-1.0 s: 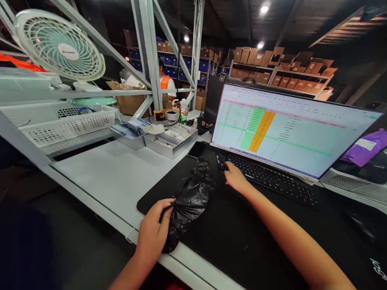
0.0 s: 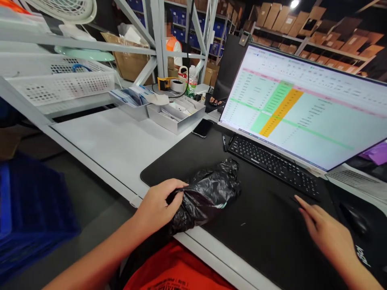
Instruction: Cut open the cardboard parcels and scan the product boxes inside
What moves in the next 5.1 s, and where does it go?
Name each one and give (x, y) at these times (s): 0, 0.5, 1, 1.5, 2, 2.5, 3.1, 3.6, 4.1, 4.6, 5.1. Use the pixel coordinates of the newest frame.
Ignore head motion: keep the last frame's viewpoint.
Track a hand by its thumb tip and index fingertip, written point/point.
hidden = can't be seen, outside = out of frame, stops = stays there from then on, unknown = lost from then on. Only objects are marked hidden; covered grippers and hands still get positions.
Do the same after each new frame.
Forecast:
black plastic mailer bag: (206, 196) (217, 194) (202, 182) (203, 185) (184, 157) (167, 145) stops
slim black utility knife: (301, 205) (307, 221) stops
clear zip pouch with light blue trim: hidden (207, 207) (207, 207) (207, 185) (253, 150) (256, 163) (234, 165) (233, 161) (228, 155) (220, 149) (231, 153)
beige adhesive bra in clear film: hidden hidden hidden hidden (248, 151) (249, 161) (228, 164) (228, 161) (224, 150) (228, 154) (232, 157)
left hand: (179, 191)/(185, 190) (200, 195)/(200, 195) (176, 149)/(173, 154) (180, 203)/(190, 166) (156, 159)/(166, 141) (233, 189)/(219, 138) (228, 180)/(223, 142) (227, 178)/(225, 140) (228, 163)/(220, 141) (213, 142)/(219, 146) (228, 167)/(215, 142)
right hand: (302, 209)/(298, 194) (226, 229)/(216, 215) (210, 230)/(214, 237) (203, 199)/(200, 186) (279, 148)/(260, 147) (276, 151)/(274, 142) (239, 171)/(242, 157) (247, 164)/(243, 159) (233, 175)/(227, 181) (221, 184)/(212, 178) (232, 167)/(235, 161)

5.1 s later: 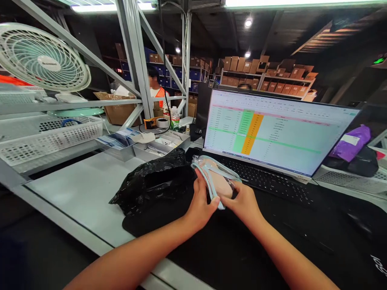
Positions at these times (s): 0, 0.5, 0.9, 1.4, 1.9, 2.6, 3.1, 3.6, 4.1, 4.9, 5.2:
clear zip pouch with light blue trim: (215, 179) (208, 196) (201, 212) (197, 200) stops
beige adhesive bra in clear film: (219, 182) (242, 200) (247, 198) (229, 191) (223, 183) (230, 206) (219, 219) (226, 235) (223, 243) (228, 231) (230, 231)
right hand: (220, 193)/(222, 185) (253, 203)/(260, 203) (258, 198)/(255, 192) (246, 188)/(252, 181) (242, 205)/(227, 182) (233, 210)/(231, 203) (255, 201)/(250, 203) (252, 201)/(247, 201) (237, 191)/(233, 183) (236, 209)/(242, 206) (237, 206)/(243, 201)

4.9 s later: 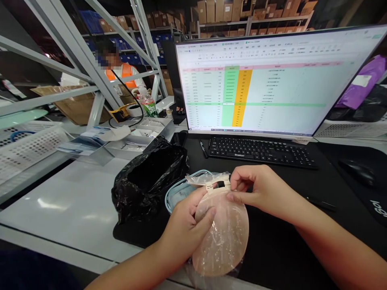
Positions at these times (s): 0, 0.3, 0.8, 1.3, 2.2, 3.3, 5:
beige adhesive bra in clear film: (220, 229) (222, 230) (224, 235) (226, 224) (225, 236) (218, 211) (215, 218)
left hand: (217, 207)/(218, 184) (217, 206)/(216, 184) (218, 208)/(214, 185) (221, 210)/(217, 192) (227, 215)/(218, 214) (214, 207)/(207, 183) (211, 172)/(212, 172)
right hand: (227, 200)/(234, 194) (226, 199)/(234, 190) (228, 204)/(234, 187) (230, 195)/(231, 182) (235, 189)/(232, 190) (226, 202)/(221, 203) (217, 210)/(203, 201)

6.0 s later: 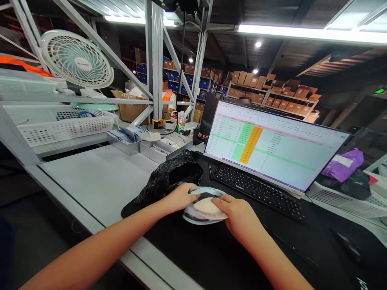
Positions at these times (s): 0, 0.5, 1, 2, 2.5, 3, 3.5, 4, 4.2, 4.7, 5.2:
clear zip pouch with light blue trim: (204, 206) (213, 218) (219, 207) (218, 209) (213, 210) (224, 215) (220, 217) (213, 219) (211, 222) (213, 225) (228, 236)
beige adhesive bra in clear film: (209, 207) (211, 213) (216, 205) (216, 213) (211, 214) (223, 218) (218, 221) hidden hidden hidden hidden
left hand: (202, 197)/(199, 199) (210, 199)/(207, 202) (221, 203)/(211, 199) (213, 199)/(200, 205) (208, 208)/(193, 211) (213, 209)/(201, 211) (225, 201)/(214, 205) (223, 210)/(208, 223) (212, 218)/(207, 225) (217, 221)/(217, 216) (233, 238)/(227, 239)
right hand: (226, 211)/(211, 202) (221, 222)/(207, 207) (225, 214)/(218, 209) (236, 207)/(231, 201) (229, 202)/(225, 196) (227, 219)/(223, 193) (224, 213)/(219, 198) (208, 220)/(208, 206) (214, 218)/(211, 215) (221, 220)/(220, 221) (252, 228)/(247, 229)

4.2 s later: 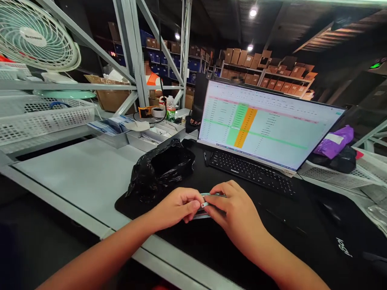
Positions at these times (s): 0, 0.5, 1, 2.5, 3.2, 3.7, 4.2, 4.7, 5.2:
clear zip pouch with light blue trim: (206, 206) (209, 209) (223, 218) (243, 248) (232, 241) (239, 225) stops
beige adhesive bra in clear film: hidden hidden hidden (239, 241) (231, 237) (238, 226) stops
black computer mouse: (331, 213) (331, 213) (331, 213) (331, 213) (331, 213) (333, 209) (323, 203) (328, 207) (327, 207)
left hand: (204, 204)/(201, 211) (210, 206)/(211, 201) (226, 220)/(221, 221) (229, 267)/(240, 244) (221, 251)/(234, 232) (230, 235)/(241, 208) (233, 172)/(232, 162) (231, 173)/(229, 162) (230, 173)/(229, 162)
right hand: (206, 204)/(204, 201) (214, 204)/(213, 205) (244, 210)/(240, 211) (270, 224)/(265, 226) (266, 224)/(264, 226) (327, 207)/(329, 202) (320, 203)/(325, 197) (321, 205)/(325, 200) (321, 205)/(326, 201)

